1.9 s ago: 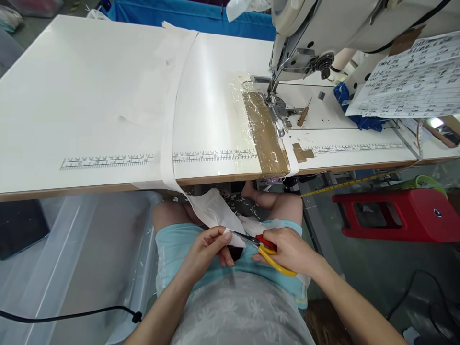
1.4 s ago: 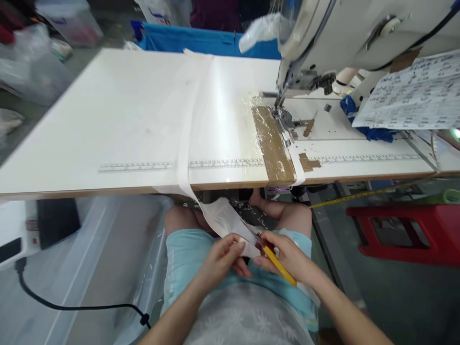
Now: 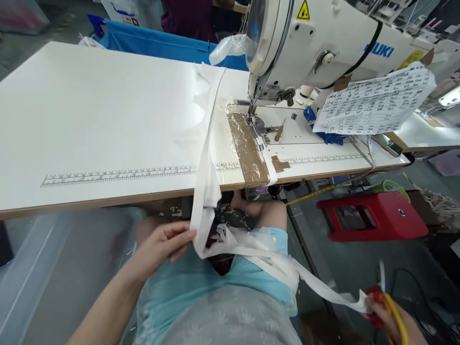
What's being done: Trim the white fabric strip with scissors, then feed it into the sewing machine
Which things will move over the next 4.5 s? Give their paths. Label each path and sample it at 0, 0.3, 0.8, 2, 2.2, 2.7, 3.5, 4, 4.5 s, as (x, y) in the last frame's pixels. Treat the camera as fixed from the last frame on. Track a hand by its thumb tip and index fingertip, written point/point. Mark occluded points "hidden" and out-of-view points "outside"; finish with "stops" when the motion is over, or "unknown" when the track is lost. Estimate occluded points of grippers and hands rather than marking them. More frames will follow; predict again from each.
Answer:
scissors with red and yellow handles: (362, 278) (318, 269) (245, 257) (240, 253) (238, 253) (248, 262) (265, 254) (250, 258) (248, 258)
long white fabric strip: (206, 177) (211, 170) (206, 172) (210, 170) (211, 169) (209, 148) (156, 172) (158, 179) (158, 179)
left hand: (199, 231)/(196, 241) (216, 250)/(219, 250) (209, 252)/(211, 260) (214, 249)/(213, 262) (214, 249)/(214, 261) (196, 218)/(191, 205) (226, 251)/(228, 250) (224, 245)/(224, 256) (219, 245)/(221, 257)

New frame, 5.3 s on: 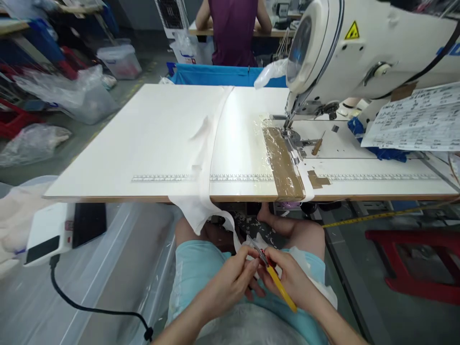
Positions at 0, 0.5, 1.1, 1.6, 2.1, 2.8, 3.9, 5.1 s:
scissors with red and yellow handles: (271, 271) (377, 276) (382, 332) (268, 271) (264, 269) (260, 266) (292, 277) (276, 276)
long white fabric strip: (203, 178) (187, 190) (235, 175) (234, 177) (235, 175) (235, 169) (218, 179) (219, 180)
left hand: (258, 252)/(257, 259) (186, 171)/(190, 172) (244, 253)/(242, 258) (234, 257)/(234, 265) (231, 256)/(232, 267) (232, 255)/(232, 270) (254, 270)/(257, 268) (246, 256)/(243, 271)
right hand: (260, 265)/(272, 270) (341, 268)/(343, 270) (364, 328)/(375, 336) (258, 285)/(278, 277) (254, 278)/(276, 268) (251, 272)/(271, 268) (275, 282)/(293, 285) (263, 286)/(288, 280)

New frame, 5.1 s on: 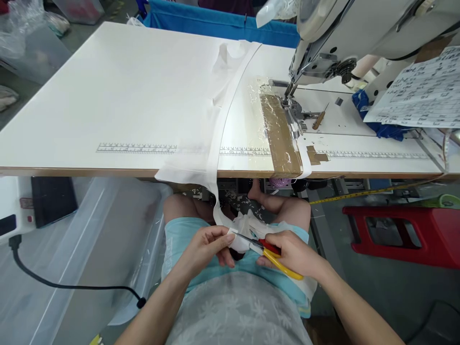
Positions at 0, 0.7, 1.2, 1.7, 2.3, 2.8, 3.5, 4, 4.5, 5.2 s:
scissors with red and yellow handles: (267, 250) (268, 248) (388, 261) (357, 279) (263, 242) (262, 240) (268, 246) (307, 250) (281, 252) (268, 247)
long white fabric strip: (210, 153) (211, 155) (201, 155) (228, 148) (230, 151) (231, 150) (233, 129) (207, 145) (171, 151) (167, 154)
left hand: (239, 233)/(235, 247) (254, 226)/(252, 231) (226, 115)/(222, 113) (229, 223)/(227, 231) (231, 231)/(232, 239) (233, 231)/(233, 242) (216, 209)/(212, 198) (193, 218)/(191, 222) (248, 235)/(244, 242) (243, 228)/(237, 238)
right hand: (254, 259)/(278, 253) (256, 244)/(270, 247) (354, 252)/(354, 259) (331, 271)/(339, 274) (251, 254)/(272, 246) (250, 249)/(274, 241) (256, 250)/(279, 248) (293, 250)/(301, 258) (269, 262)/(281, 261) (256, 258)/(278, 250)

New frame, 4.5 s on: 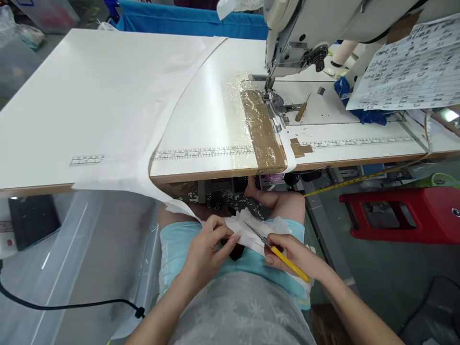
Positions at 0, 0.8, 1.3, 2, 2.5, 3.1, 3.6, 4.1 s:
scissors with red and yellow handles: (273, 249) (261, 244) (259, 241) (278, 235) (434, 283) (313, 268) (259, 241) (255, 239)
long white fabric strip: (147, 158) (144, 162) (145, 161) (150, 122) (388, 293) (225, 152) (217, 151) (215, 151)
left hand: (238, 235)/(235, 243) (231, 230)/(229, 239) (231, 230)/(227, 240) (181, 162)/(176, 158) unknown
right hand: (261, 260)/(275, 257) (249, 257)/(271, 246) (247, 253)/(269, 244) (262, 235)/(274, 237) (408, 279)/(395, 274) (304, 276)/(304, 277) (249, 252)/(266, 244) (245, 255)/(266, 239)

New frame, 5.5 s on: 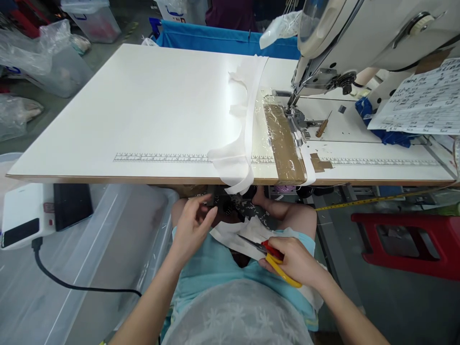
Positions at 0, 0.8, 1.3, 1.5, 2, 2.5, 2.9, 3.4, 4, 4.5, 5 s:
scissors with red and yellow handles: (270, 254) (296, 256) (284, 255) (282, 255) (280, 253) (276, 252) (286, 249) (300, 261) (316, 276) (260, 246) (258, 243)
long white fabric strip: (241, 144) (209, 153) (213, 160) (213, 159) (213, 159) (214, 160) (210, 159) (194, 172) (224, 162) (218, 155) (218, 153)
left hand: (220, 208)/(216, 197) (256, 243)/(257, 246) (262, 236)/(255, 247) (259, 234)/(252, 246) (258, 233)/(252, 244) (258, 235)/(251, 248) (252, 204)/(247, 204) (204, 129)/(205, 133) (238, 234)/(238, 239) (228, 239)/(230, 243) (227, 239)/(231, 243)
right hand: (257, 259)/(280, 256) (282, 261)/(297, 264) (273, 266)/(291, 261) (271, 265)/(291, 260) (267, 258)/(291, 258) (264, 254)/(286, 255) (272, 243)/(283, 249) unknown

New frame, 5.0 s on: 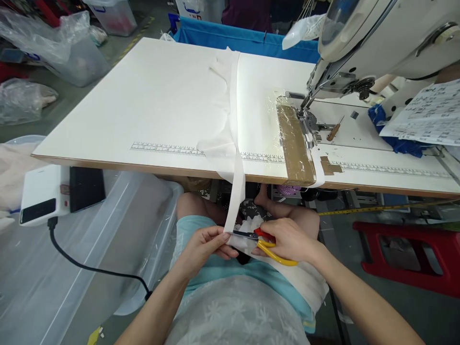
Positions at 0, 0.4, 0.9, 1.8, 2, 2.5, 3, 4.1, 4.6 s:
scissors with red and yellow handles: (262, 241) (258, 239) (272, 250) (303, 262) (303, 261) (289, 260) (287, 264) (308, 278) hidden
long white fabric strip: (230, 149) (230, 149) (228, 139) (233, 151) (236, 152) (236, 159) (236, 163) (234, 163) (221, 163)
left hand: (234, 233)/(236, 238) (236, 233)/(237, 238) (217, 201)/(214, 191) (268, 231)/(264, 239) (273, 233)/(265, 243) (270, 238)/(261, 250) (266, 244)/(256, 256) (244, 150)/(236, 136) (242, 124)/(228, 116)
right hand: (251, 249)/(272, 244) (250, 247)/(265, 239) (260, 252)/(281, 252) (288, 264)/(303, 271) (290, 266)/(302, 269) (279, 272)/(297, 268) (273, 272)/(299, 272) (296, 267)/(300, 273) unknown

